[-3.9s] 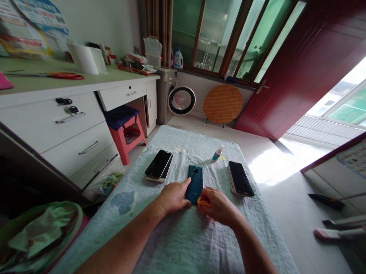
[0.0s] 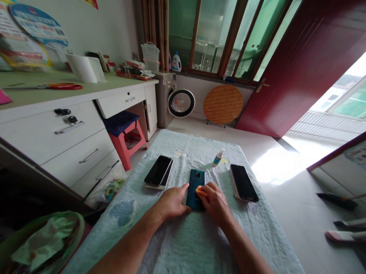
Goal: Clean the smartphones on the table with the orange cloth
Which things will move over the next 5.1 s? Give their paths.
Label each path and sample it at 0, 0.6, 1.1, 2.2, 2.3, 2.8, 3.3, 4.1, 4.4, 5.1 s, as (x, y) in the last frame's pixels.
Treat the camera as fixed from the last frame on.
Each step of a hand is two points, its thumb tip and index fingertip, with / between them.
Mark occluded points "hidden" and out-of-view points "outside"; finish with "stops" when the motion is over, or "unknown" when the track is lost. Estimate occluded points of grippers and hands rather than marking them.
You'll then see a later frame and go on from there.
orange cloth: (200, 191) (200, 186) (200, 185) (196, 177) (196, 176) (192, 183) (191, 172) (200, 181) (199, 183) (200, 179)
left hand: (188, 211)/(190, 186) (191, 207)/(189, 185) (192, 210)/(190, 186) (192, 205)/(191, 183) (191, 206)/(189, 178) (191, 204)/(186, 171) (191, 205)/(186, 171) (193, 205)/(192, 184) (193, 204)/(193, 184) (197, 203)/(202, 199)
right hand: (200, 193)/(198, 195) (201, 187)/(198, 188) (200, 187)/(198, 188) (195, 178)/(192, 179) (196, 177)/(192, 177) (188, 190)/(184, 190) (189, 181)/(185, 178) (201, 185)/(197, 187) (201, 187)/(197, 190) (201, 181)/(197, 182)

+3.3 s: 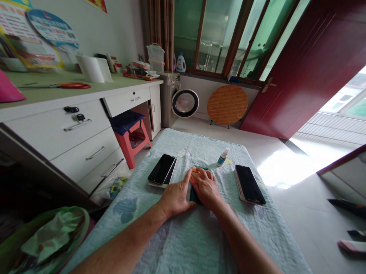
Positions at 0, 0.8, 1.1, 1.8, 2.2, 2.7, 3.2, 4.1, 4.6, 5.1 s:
orange cloth: (195, 171) (203, 181) (203, 183) (204, 178) (194, 181) (190, 179) (190, 176) (210, 167) (212, 190) (210, 209)
left hand: (194, 205)/(190, 170) (196, 204)/(196, 184) (196, 203)/(197, 184) (200, 203)/(205, 199) (206, 212)/(212, 208) (199, 204)/(200, 208) (199, 204)/(201, 208) (199, 202)/(200, 205) (202, 204)/(198, 187) (199, 196)/(198, 186)
right hand: (193, 180)/(189, 177) (204, 185)/(201, 186) (204, 187)/(201, 190) (204, 180)/(201, 181) (196, 181)/(191, 185) (192, 181)/(190, 187) (193, 179)/(189, 183) (210, 168)/(207, 169) (213, 190)/(210, 194) (214, 210)/(209, 215)

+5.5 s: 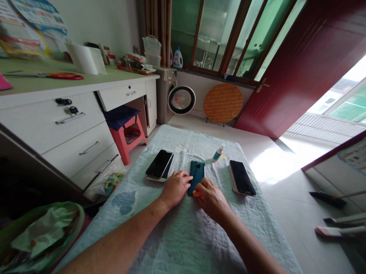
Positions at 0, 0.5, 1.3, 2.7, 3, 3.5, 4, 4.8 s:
orange cloth: (197, 195) (199, 194) (198, 161) (207, 177) (209, 181) (211, 184) (212, 183) (216, 181)
left hand: (189, 184)/(194, 178) (190, 185)/(194, 179) (196, 196)/(194, 183) (195, 195)/(195, 180) (196, 196)/(196, 181) (198, 196)/(196, 181) (196, 195)/(196, 179) (204, 193)/(194, 172)
right hand: (198, 194)/(197, 196) (201, 194)/(200, 197) (199, 162)/(196, 164) (207, 180)/(203, 180) (207, 181)/(203, 182) (207, 181)/(205, 182) (208, 182)/(207, 182) (211, 181)/(209, 180)

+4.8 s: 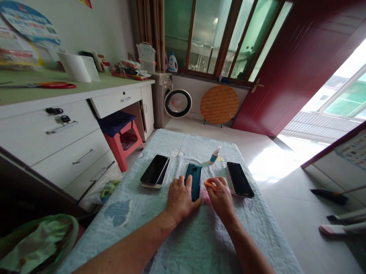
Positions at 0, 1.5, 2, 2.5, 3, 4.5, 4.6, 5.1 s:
teal-backed smartphone: (193, 181) (199, 174) (210, 176) (240, 169) (238, 176) (240, 179) stops
black smartphone: (154, 169) (154, 169) (154, 169) (154, 169) (154, 169) (155, 169) (155, 167) (171, 168)
left hand: (201, 197)/(191, 176) (189, 180)/(199, 180) (209, 198)/(211, 181) (203, 200)/(204, 185) (201, 197)/(203, 184) (161, 170)/(153, 161) (161, 170)/(152, 158) (168, 167)/(170, 157)
right hand: (208, 184)/(206, 184) (203, 188)/(207, 176) (206, 187)/(212, 171) (236, 177)/(250, 169) (235, 179)/(245, 175) (208, 193)/(206, 189) stops

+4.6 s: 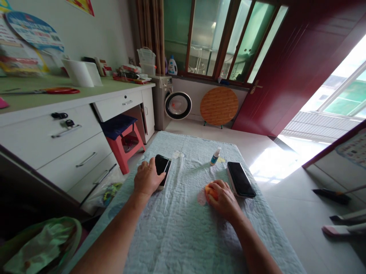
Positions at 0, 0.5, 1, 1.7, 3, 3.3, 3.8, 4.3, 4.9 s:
orange cloth: (210, 190) (210, 189) (209, 185) (196, 189) (197, 167) (197, 170) (196, 177) (190, 169) (196, 169)
black smartphone: (157, 169) (172, 170) (191, 190) (192, 187) (195, 182) stops
left hand: (163, 172)/(154, 160) (170, 168)/(172, 158) (186, 185)/(190, 176) (193, 203)/(189, 183) (191, 197)/(195, 185) (193, 200)/(195, 188) (193, 198)/(196, 189) (191, 197)/(196, 192) (190, 198)/(196, 192)
right hand: (209, 194)/(207, 189) (210, 192)/(207, 191) (210, 188)/(204, 184) (200, 194)/(194, 193) (201, 168)/(197, 170) (201, 172)/(197, 174) (200, 180)/(195, 183) (195, 170)/(192, 173) (201, 169)/(197, 171)

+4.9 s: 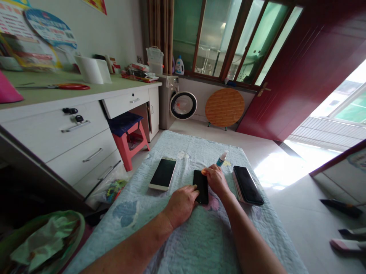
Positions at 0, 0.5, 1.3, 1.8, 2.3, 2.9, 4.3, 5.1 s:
orange cloth: (204, 172) (195, 171) (199, 178) (196, 175) (195, 189) (204, 179) (204, 172) (203, 185)
left hand: (195, 201)/(201, 196) (196, 201)/(201, 194) (196, 201)/(200, 198) (195, 199)/(195, 203) (194, 197)/(196, 182) (194, 202)/(198, 189) stops
right hand: (207, 172)/(202, 173) (199, 172)/(194, 174) (202, 181)/(196, 183) (200, 176)/(195, 178) (197, 192)/(192, 197) (208, 182)/(201, 181) (207, 173)/(202, 174) (206, 186)/(200, 190)

